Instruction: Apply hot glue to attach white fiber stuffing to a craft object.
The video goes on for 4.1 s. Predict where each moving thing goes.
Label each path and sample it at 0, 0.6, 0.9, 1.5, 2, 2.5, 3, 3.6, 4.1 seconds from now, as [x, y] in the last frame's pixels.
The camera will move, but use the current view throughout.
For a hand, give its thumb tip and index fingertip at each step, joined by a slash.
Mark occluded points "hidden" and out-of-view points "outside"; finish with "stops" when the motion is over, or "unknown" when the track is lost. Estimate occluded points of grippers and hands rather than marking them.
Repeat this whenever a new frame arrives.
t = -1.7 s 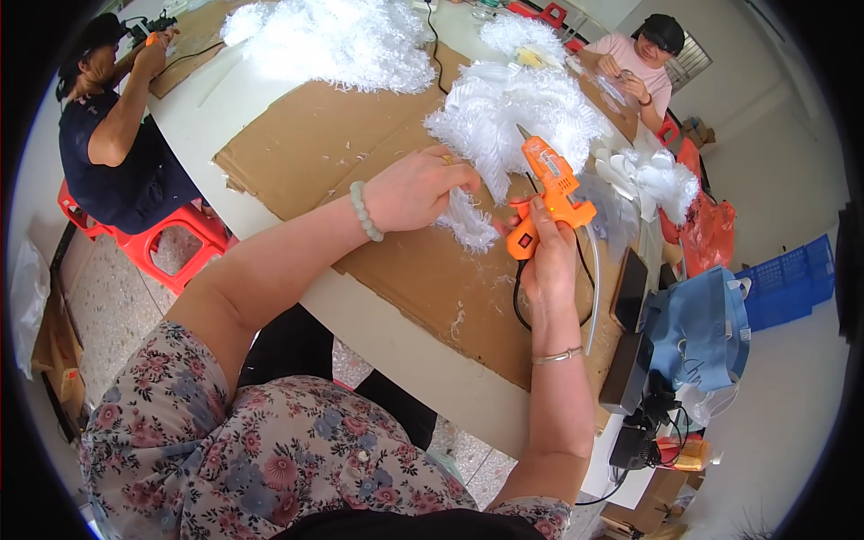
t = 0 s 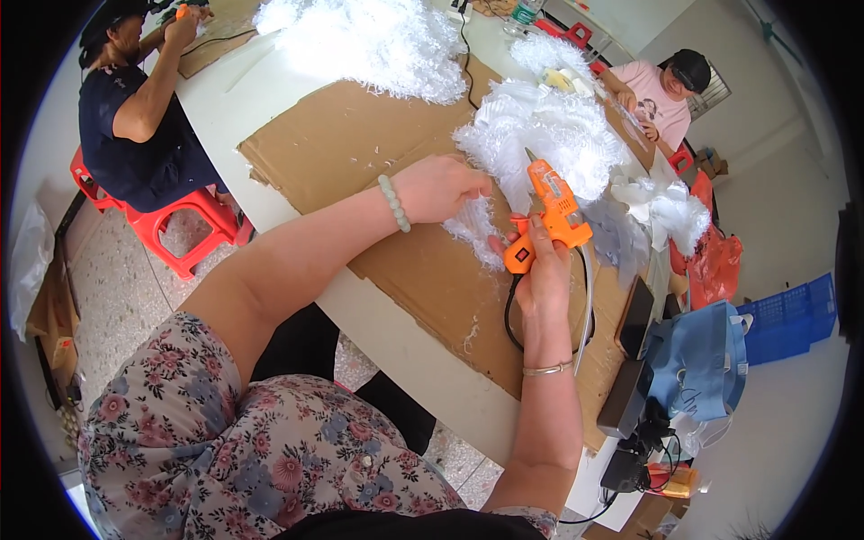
orange hot glue gun: [556, 212] [556, 212] [549, 206] [586, 202] [548, 258] [522, 259] [525, 257] [570, 227] [578, 228]
left hand: [458, 174]/[481, 181] [451, 169]/[451, 166] [461, 187]/[455, 176] [444, 226]/[451, 223] [439, 243]/[448, 240] [445, 240]/[449, 238] [449, 237]/[450, 230] [460, 225]/[455, 211] [466, 214]/[461, 207]
right hand: [536, 217]/[530, 214] [535, 216]/[529, 212] [526, 213]/[520, 208] [566, 222]/[558, 215] [544, 288]/[542, 279] [524, 286]/[526, 276] [530, 286]/[534, 279] [554, 244]/[545, 239] [562, 242]/[554, 238]

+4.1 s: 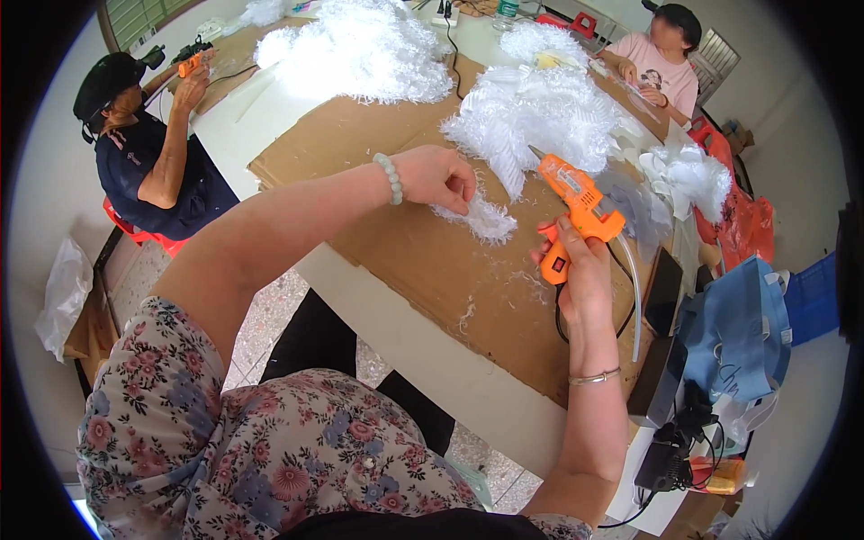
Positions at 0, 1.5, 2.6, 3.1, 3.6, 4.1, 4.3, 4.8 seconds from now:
orange hot glue gun: [581, 200] [600, 214] [608, 224] [612, 229] [606, 225] stops
white fluffy fabric wing: [483, 217] [471, 205] [278, 106] [268, 108] [255, 112] stops
left hand: [466, 204]/[461, 199] [459, 169]/[450, 153] [270, 102]/[263, 101] [247, 115]/[245, 101] [300, 95]/[296, 74] [492, 132]/[490, 115] [510, 126]/[501, 111] [507, 80]/[505, 82]
right hand: [566, 217]/[558, 215] [587, 225]/[578, 223] [597, 236]/[591, 233] [602, 241]/[596, 238] [594, 239]/[590, 234] [587, 240]/[582, 237] stops

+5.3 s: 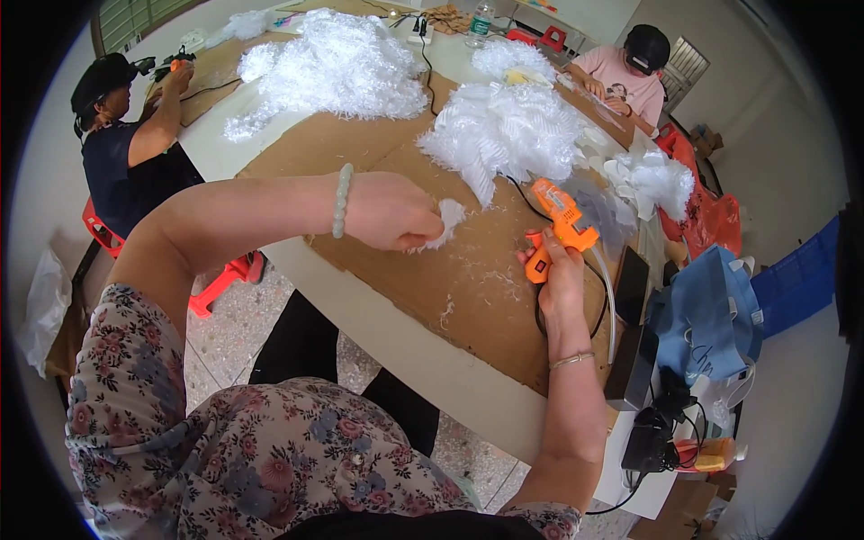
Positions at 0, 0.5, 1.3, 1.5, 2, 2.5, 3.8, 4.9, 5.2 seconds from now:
orange hot glue gun: [563, 220] [563, 218] [547, 198] [525, 205] [519, 209] [553, 197] [600, 269] [587, 270] [582, 269]
white ribbed fabric wing: [444, 221] [434, 242] [441, 234] [440, 234] [436, 232] [456, 243] [461, 251] [456, 257] [459, 258]
left hand: [427, 231]/[427, 220] [453, 219]/[452, 216] [444, 204]/[455, 193] [422, 200]/[415, 189] [401, 195]/[408, 188] [435, 242]/[455, 240] [494, 215]/[499, 210] [452, 238]/[460, 239] [452, 250]/[480, 249]
right hand: [549, 229]/[542, 227] [547, 227]/[541, 225] [535, 218]/[530, 211] [509, 227]/[504, 219] [504, 232]/[496, 224] [536, 221]/[530, 210] [576, 281]/[580, 272] [562, 285]/[565, 275] [556, 286]/[560, 277]

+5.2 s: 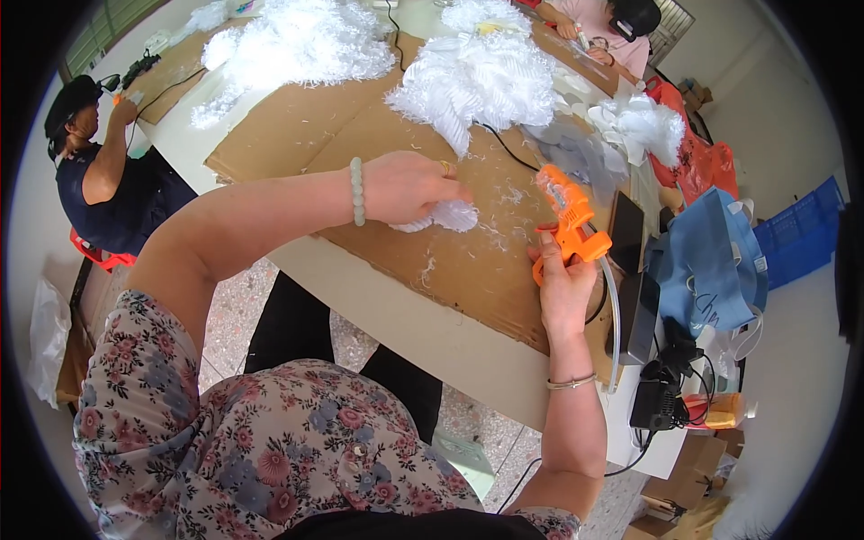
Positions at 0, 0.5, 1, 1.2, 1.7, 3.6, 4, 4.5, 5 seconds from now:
orange hot glue gun: [571, 216] [579, 211] [541, 176] [538, 176] [536, 175] [599, 203] stops
white ribbed fabric wing: [441, 213] [439, 214] [432, 211] [426, 206] [448, 207] [424, 201] [424, 201] [431, 197] [433, 198]
left hand: [433, 206]/[462, 202] [458, 199]/[462, 185] [463, 187]/[456, 180] [456, 172]/[457, 165] [436, 213]/[453, 207] [540, 97]/[539, 95] [443, 135]/[447, 125] [381, 204]/[394, 195] [386, 221]/[401, 209]
right hand: [545, 235]/[549, 225] [550, 227]/[551, 215] [520, 183]/[514, 178] [516, 186]/[511, 180] [514, 183]/[511, 175] [572, 200]/[575, 197] stops

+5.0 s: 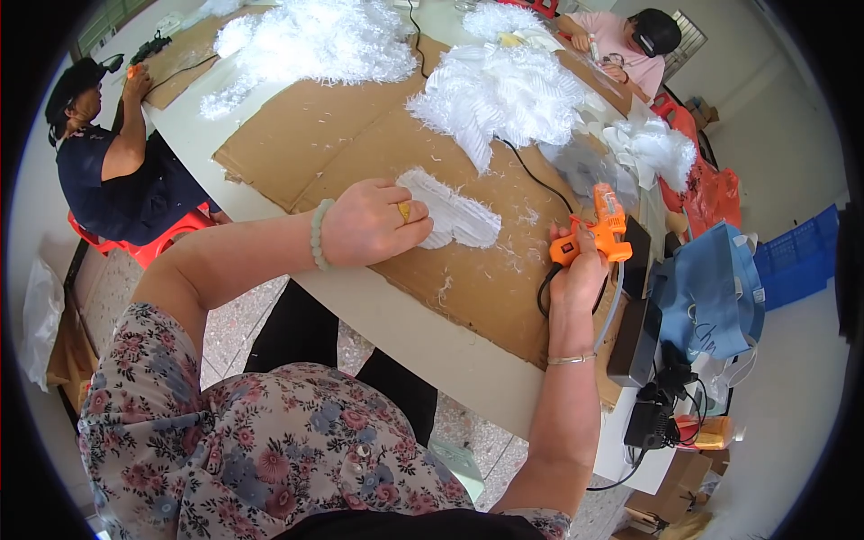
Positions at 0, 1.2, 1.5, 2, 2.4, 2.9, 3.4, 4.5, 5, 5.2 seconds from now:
orange hot glue gun: [607, 228] [607, 226] [607, 226] [606, 226] [606, 227] [611, 224] [531, 195] [547, 243] stops
left hand: [404, 233]/[419, 223] [397, 230]/[405, 222] [397, 234]/[408, 225] [399, 237]/[412, 226] [400, 241]/[413, 230] [397, 250]/[411, 236] [401, 254]/[414, 240] [405, 242]/[415, 230] stops
right hand: [582, 224]/[586, 219] [582, 224]/[585, 219] [582, 224]/[585, 219] [582, 224]/[585, 219] [581, 224]/[584, 219] [585, 223]/[587, 217] [504, 214]/[507, 198] [539, 272]/[536, 263] stops

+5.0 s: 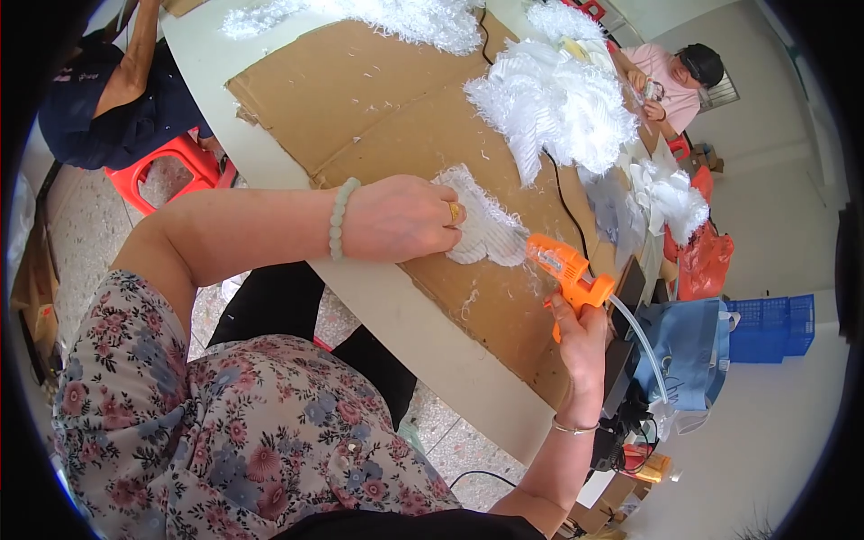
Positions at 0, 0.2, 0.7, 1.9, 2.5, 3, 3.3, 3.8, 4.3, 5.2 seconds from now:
orange hot glue gun: [570, 273] [569, 271] [554, 253] [573, 266] [572, 263] [549, 243] [542, 234] [538, 232] [525, 211] [571, 233]
right hand: [558, 297]/[557, 290] [555, 296]/[556, 289] [548, 282]/[549, 274] [568, 290]/[569, 277] [567, 290]/[571, 281] [544, 273]/[549, 267] [541, 263]/[546, 255] [537, 261]/[539, 254] [524, 241]/[530, 231] [558, 259]/[557, 250]

